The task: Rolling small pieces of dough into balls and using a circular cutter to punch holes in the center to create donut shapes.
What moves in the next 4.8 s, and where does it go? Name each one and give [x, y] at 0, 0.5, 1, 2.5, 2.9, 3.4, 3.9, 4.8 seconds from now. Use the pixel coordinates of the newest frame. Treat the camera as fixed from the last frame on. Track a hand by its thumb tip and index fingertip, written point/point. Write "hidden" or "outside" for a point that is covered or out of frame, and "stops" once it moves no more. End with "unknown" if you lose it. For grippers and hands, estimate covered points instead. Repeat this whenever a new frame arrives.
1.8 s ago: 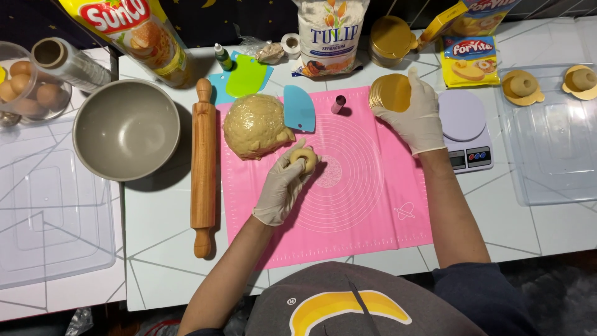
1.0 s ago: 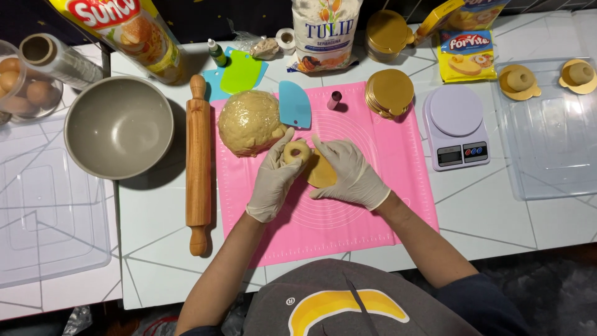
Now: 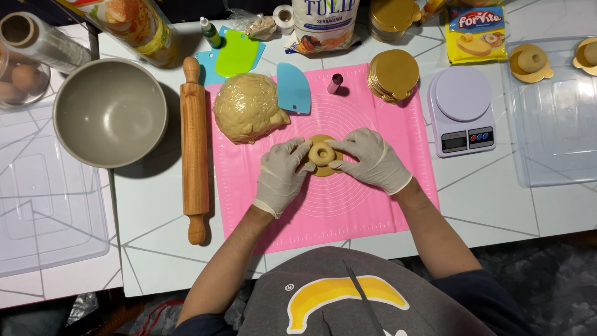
left hand: [316, 166]/[311, 142] [335, 179]/[304, 143] [324, 172]/[304, 139] [324, 173]/[302, 141] [329, 180]/[304, 146] [326, 184]/[296, 145] [336, 182]/[311, 142] [327, 176]/[306, 131]
right hand: [331, 168]/[330, 145] [324, 176]/[326, 143] [330, 167]/[330, 139] [322, 162]/[319, 152] [323, 168]/[316, 156] [317, 183]/[306, 159] [330, 170]/[326, 141] [317, 166]/[319, 151]

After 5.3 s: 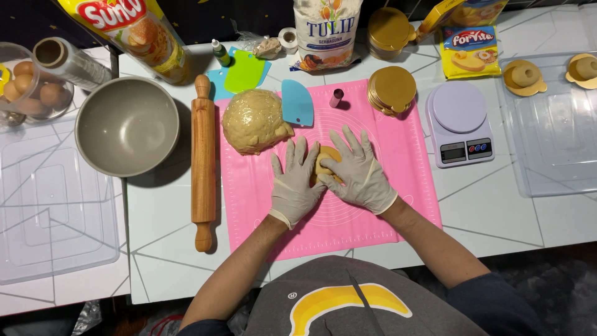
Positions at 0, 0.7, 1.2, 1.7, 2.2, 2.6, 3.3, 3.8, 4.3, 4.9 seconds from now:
left hand: [326, 184]/[318, 144] [334, 177]/[330, 143] [345, 193]/[338, 154] [332, 183]/[305, 149] [330, 185]/[305, 155] [329, 182]/[312, 150] [332, 183]/[304, 148] [330, 184]/[306, 148] [333, 185]/[304, 151] [344, 190]/[330, 154]
right hand: [319, 176]/[323, 161] [350, 160]/[342, 146] [357, 153]/[345, 142] [328, 182]/[327, 149] [329, 181]/[334, 148] [339, 172]/[332, 147] [337, 173]/[322, 161] [329, 171]/[321, 161] [346, 165]/[330, 153] [344, 165]/[337, 144]

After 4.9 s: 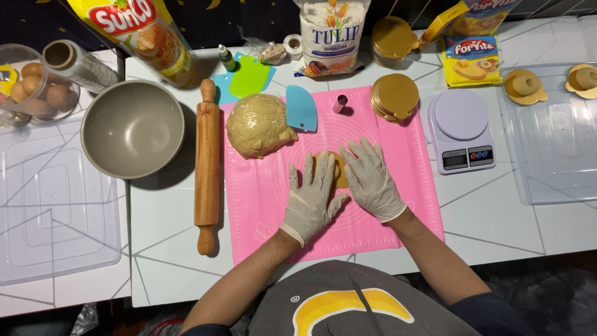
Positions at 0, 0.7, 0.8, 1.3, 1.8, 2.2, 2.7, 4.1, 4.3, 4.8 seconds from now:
light blue dough scraper: [301, 109] [301, 109] [301, 109] [301, 109] [301, 109] [319, 115] [360, 143] [279, 103] [283, 109] [288, 108]
left hand: [347, 195]/[333, 158] [319, 189]/[311, 149] [320, 189]/[312, 150] [334, 191]/[316, 152] [335, 191]/[318, 158] [334, 191]/[311, 145] [336, 191]/[316, 146] [336, 198]/[318, 150] [334, 198]/[316, 149] [334, 197]/[323, 147]
right hand: [346, 169]/[340, 149] [341, 190]/[350, 158] [343, 187]/[349, 157] [350, 178]/[351, 164] [319, 144]/[316, 121] [326, 119]/[324, 104] [370, 146]/[371, 141] [290, 117]/[285, 101] [283, 135]/[282, 106] [346, 167]/[336, 165]

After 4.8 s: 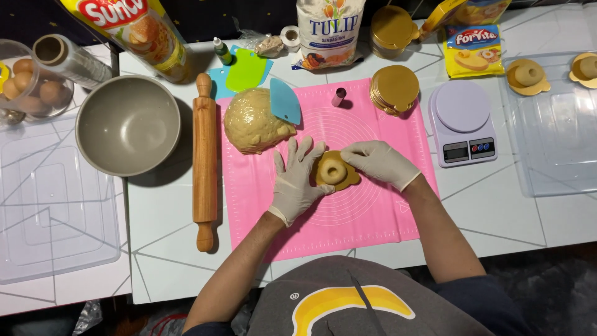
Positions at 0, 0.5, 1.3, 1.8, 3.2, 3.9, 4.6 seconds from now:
small dough ring: [333, 171] [321, 153] [321, 163] [317, 157] [314, 157] [313, 159] [315, 167]
round gold cake board: [335, 171] [321, 154] [320, 165] [317, 158] [311, 157] [314, 160] [314, 167]
left hand: [334, 192]/[322, 142] [308, 149]/[316, 137] [310, 152]/[317, 151] [303, 149]/[310, 149] [310, 147]/[308, 141] [295, 145]/[304, 144] [319, 153]/[311, 144]
right hand: [345, 162]/[335, 159] [337, 147]/[333, 149] [325, 176]/[317, 162] [330, 168]/[320, 150] [314, 182]/[308, 145] [333, 155]/[327, 138] [324, 159]/[319, 148]

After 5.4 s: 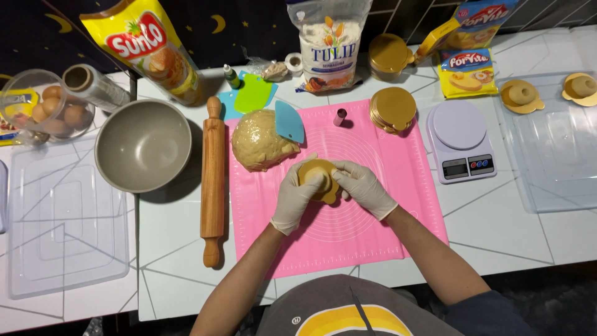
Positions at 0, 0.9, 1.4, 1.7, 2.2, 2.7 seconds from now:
small dough ring: [318, 180] [320, 181] [323, 175] [344, 157] [525, 116] [586, 126]
round gold cake board: [318, 180] [319, 181] [322, 176] [344, 159] [520, 117] [581, 129]
left hand: [326, 171]/[316, 157] [323, 169]/[317, 157] [287, 156]/[318, 152] [283, 161]/[315, 157] [295, 163]/[316, 157] [302, 165]/[317, 159]
right hand: [332, 175]/[327, 164] [333, 177]/[328, 168] [338, 173]/[333, 162] [360, 159]/[356, 147] [516, 131]/[524, 108] [577, 134]/[596, 127]

